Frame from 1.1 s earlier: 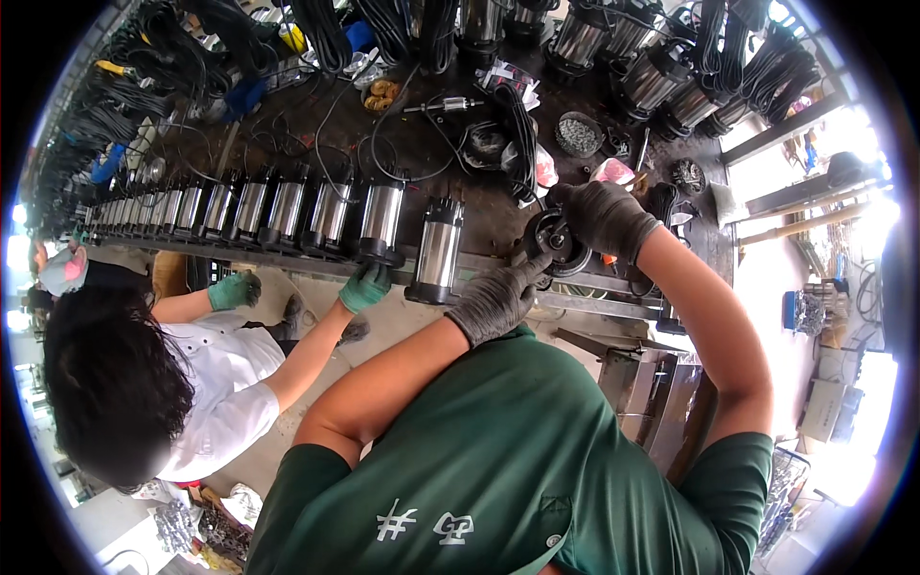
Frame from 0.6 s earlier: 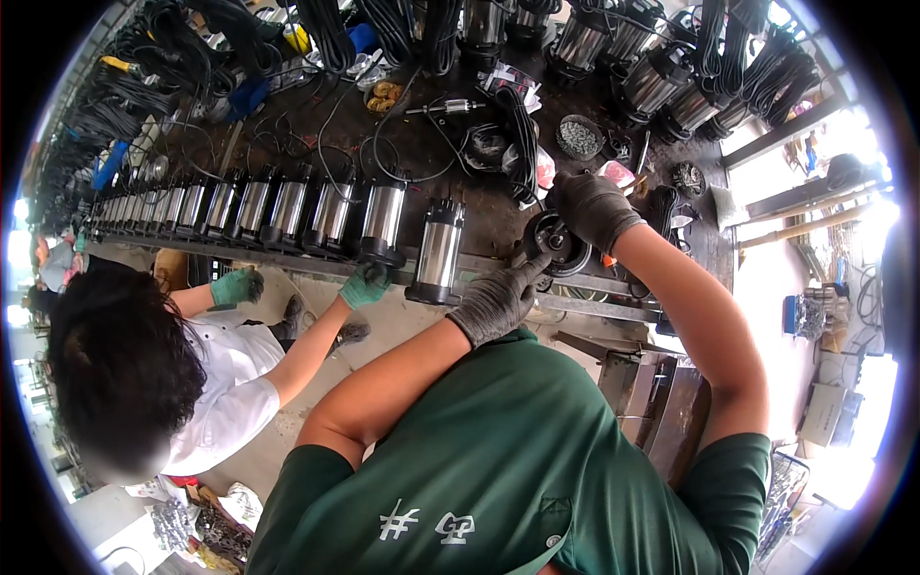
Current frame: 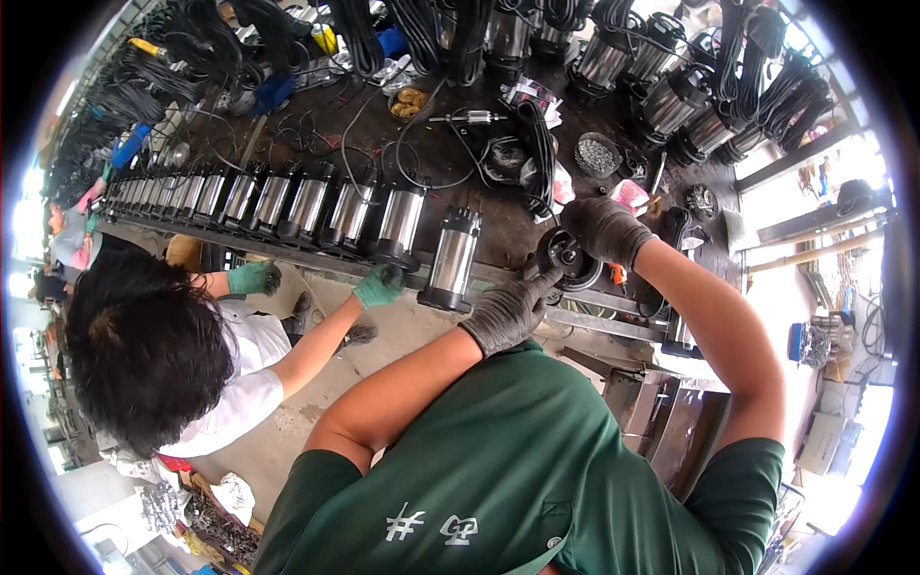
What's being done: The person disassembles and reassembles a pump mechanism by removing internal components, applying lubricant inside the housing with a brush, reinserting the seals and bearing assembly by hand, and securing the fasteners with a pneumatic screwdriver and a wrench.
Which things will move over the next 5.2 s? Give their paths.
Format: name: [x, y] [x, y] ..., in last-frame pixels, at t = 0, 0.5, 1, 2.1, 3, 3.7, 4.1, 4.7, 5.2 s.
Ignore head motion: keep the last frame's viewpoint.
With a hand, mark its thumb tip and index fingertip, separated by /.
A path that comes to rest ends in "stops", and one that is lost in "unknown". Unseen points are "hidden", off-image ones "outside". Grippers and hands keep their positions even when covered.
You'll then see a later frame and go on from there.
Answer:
small silver wrench: hidden hidden hidden hidden hidden [592, 286] [607, 289] [591, 303] [603, 224]
left hand: [537, 305]/[553, 268] [561, 290]/[560, 264] [557, 282]/[554, 255] [553, 285]/[549, 262] [545, 294]/[542, 269] [543, 274]/[541, 264] [552, 262]/[549, 251] [586, 288]/[585, 274] [569, 271]/[564, 233]
right hand: [567, 234]/[568, 226] [580, 237]/[580, 230] [571, 232]/[569, 225] [570, 245]/[551, 236] [540, 327]/[545, 298] [593, 309]/[596, 306] [607, 298]/[601, 306] [589, 322]/[585, 323] [606, 230]/[598, 219]

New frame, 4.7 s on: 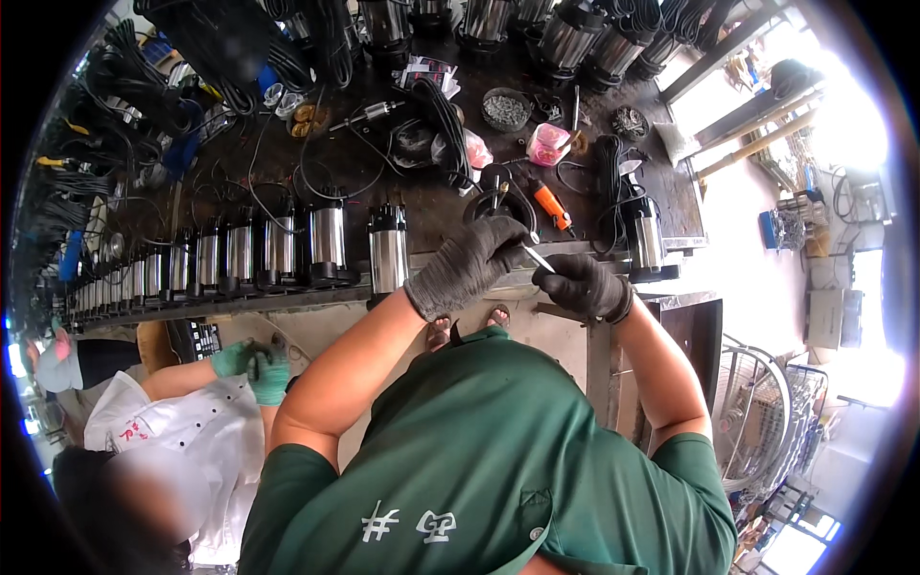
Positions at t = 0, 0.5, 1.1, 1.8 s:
small silver wrench: [540, 262] [529, 179] hidden hidden
left hand: [528, 249]/[524, 234] [510, 235]/[493, 198] [511, 244]/[494, 201] [505, 243]/[491, 202]
right hand: [544, 282]/[541, 283] [533, 184]/[523, 175] [513, 190]/[500, 181] [614, 166]/[611, 154]

